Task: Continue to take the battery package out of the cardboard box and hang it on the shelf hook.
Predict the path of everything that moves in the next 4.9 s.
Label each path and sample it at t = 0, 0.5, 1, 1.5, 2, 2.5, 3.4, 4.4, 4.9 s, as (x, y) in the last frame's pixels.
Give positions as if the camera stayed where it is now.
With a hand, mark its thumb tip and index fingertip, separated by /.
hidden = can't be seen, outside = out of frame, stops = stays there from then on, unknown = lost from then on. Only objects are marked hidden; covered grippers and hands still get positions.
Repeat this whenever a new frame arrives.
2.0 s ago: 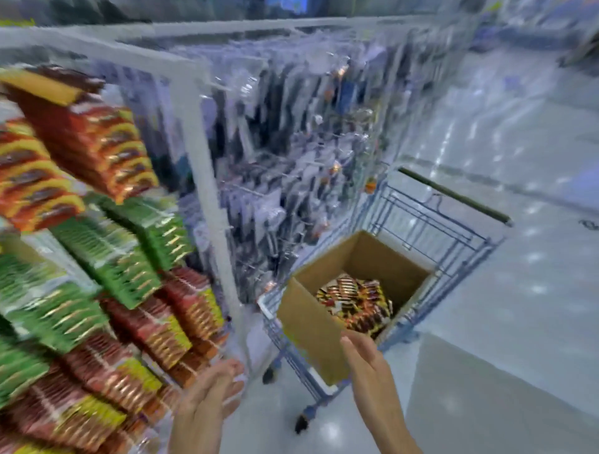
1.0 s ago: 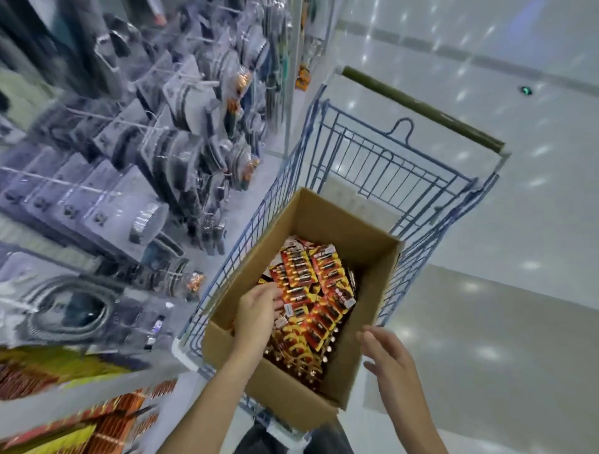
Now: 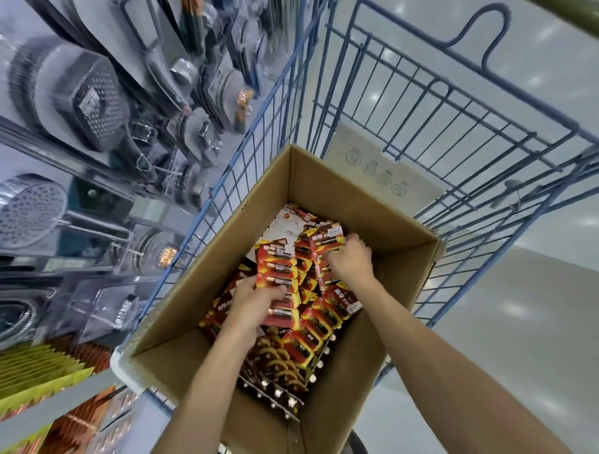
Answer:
red and yellow battery pack: (278, 284) (236, 316) outside hidden hidden hidden hidden hidden hidden
red and yellow battery pack: (328, 256) (322, 249) outside hidden hidden hidden hidden hidden hidden
left hand: (289, 292)/(282, 280) (243, 331)/(228, 303) outside unknown
right hand: (326, 253)/(344, 245) (321, 242)/(322, 229) outside/(1, 451) unknown

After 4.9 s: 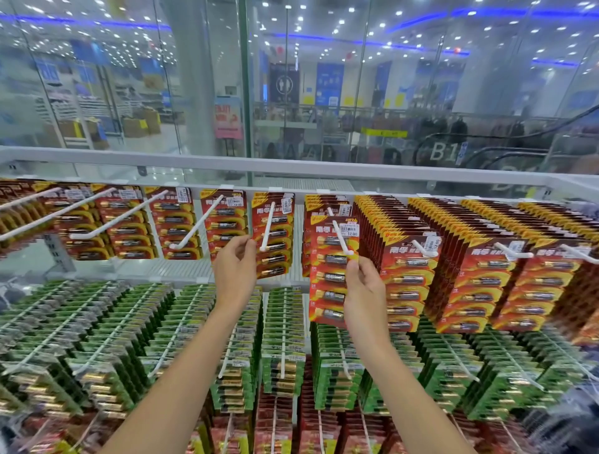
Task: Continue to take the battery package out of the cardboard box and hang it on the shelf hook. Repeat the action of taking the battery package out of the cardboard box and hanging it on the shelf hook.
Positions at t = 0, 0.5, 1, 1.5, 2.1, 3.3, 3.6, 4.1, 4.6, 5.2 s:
red and yellow battery pack: (333, 271) (325, 246) (327, 250) (325, 245) stops
left hand: (251, 241)/(254, 238) (231, 288)/(241, 282) (225, 365)/(240, 356) (324, 436)/(337, 439) outside outside outside outside outside outside
right hand: (353, 256)/(336, 255) (344, 246)/(333, 247) (326, 274)/(341, 260) (410, 410)/(416, 387) outside outside outside outside outside outside

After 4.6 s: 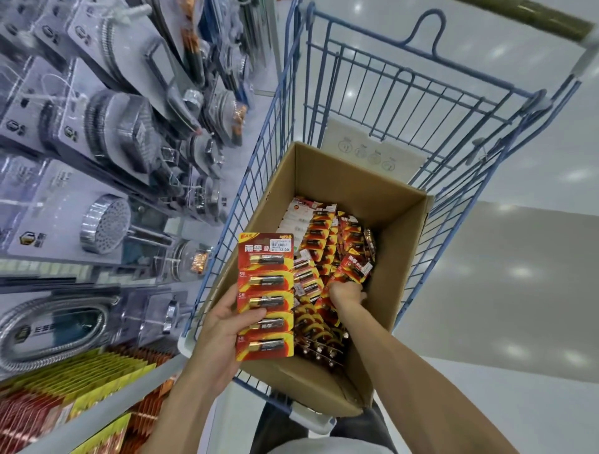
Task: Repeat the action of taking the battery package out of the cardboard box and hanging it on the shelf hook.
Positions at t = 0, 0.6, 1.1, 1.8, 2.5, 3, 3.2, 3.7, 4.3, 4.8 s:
red and yellow battery pack: (265, 296) (260, 308) (252, 314) outside hidden hidden hidden hidden hidden hidden
red and yellow battery pack: (343, 283) (325, 274) (345, 278) outside hidden hidden hidden hidden hidden hidden
left hand: (267, 313)/(263, 280) (262, 327)/(260, 294) (255, 333)/(252, 291) outside unknown
right hand: (333, 277)/(356, 289) (311, 281)/(339, 278) (343, 285)/(356, 271) outside unknown

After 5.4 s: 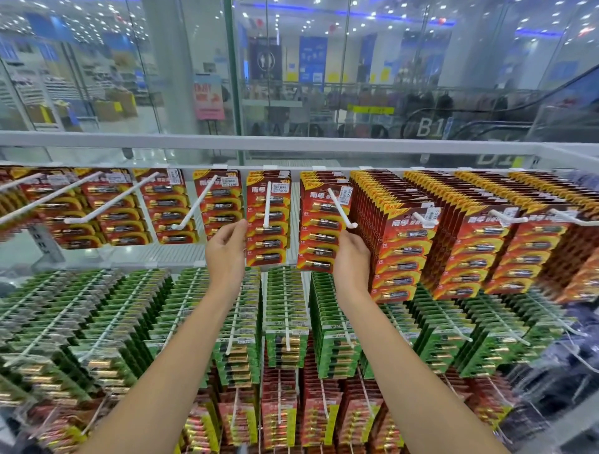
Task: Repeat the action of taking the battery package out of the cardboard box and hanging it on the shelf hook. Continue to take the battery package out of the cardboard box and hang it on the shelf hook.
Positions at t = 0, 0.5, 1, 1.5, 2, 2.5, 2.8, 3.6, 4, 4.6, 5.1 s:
left hand: (245, 221)/(252, 223) (251, 314)/(267, 312) outside outside outside outside outside outside outside outside outside
right hand: (345, 231)/(335, 230) (371, 329)/(364, 318) outside outside outside outside outside outside outside outside outside

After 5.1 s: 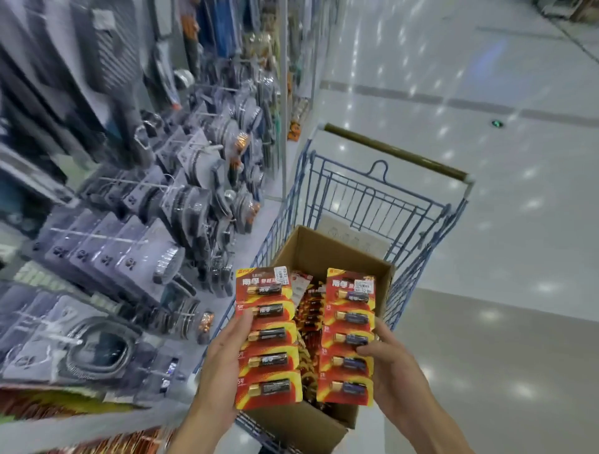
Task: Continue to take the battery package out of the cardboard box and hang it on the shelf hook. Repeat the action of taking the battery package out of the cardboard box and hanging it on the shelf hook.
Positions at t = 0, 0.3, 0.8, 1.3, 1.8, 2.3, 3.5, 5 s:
red and yellow battery pack: (267, 337) outside hidden hidden hidden hidden hidden hidden
red and yellow battery pack: (347, 337) (314, 396) outside hidden hidden hidden hidden hidden
left hand: (251, 317)/(265, 313) outside/(207, 425) unknown
right hand: (349, 349)/(345, 316) (339, 374)/(308, 369) outside unknown

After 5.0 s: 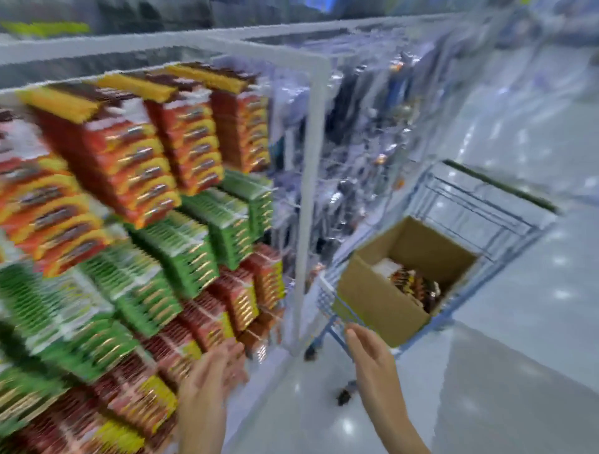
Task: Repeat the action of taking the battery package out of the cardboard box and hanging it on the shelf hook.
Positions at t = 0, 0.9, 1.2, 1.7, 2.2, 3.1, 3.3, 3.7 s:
red and yellow battery pack: hidden (400, 281) (400, 281) (400, 281) (401, 280) (394, 243) (394, 250) (394, 255)
left hand: (230, 347)/(243, 341) (366, 271)/(373, 273) (385, 242)/(391, 243) (411, 258)/(406, 263) (410, 283)/(391, 284) (403, 247)/(395, 246) (401, 254)/(394, 252) (401, 256)/(391, 257)
right hand: (351, 332)/(346, 328) (454, 296)/(450, 297) (451, 272)/(448, 272) (453, 261)/(452, 261) (454, 264)/(452, 264) (412, 288)/(409, 295) (407, 294)/(413, 307) (396, 294)/(419, 309)

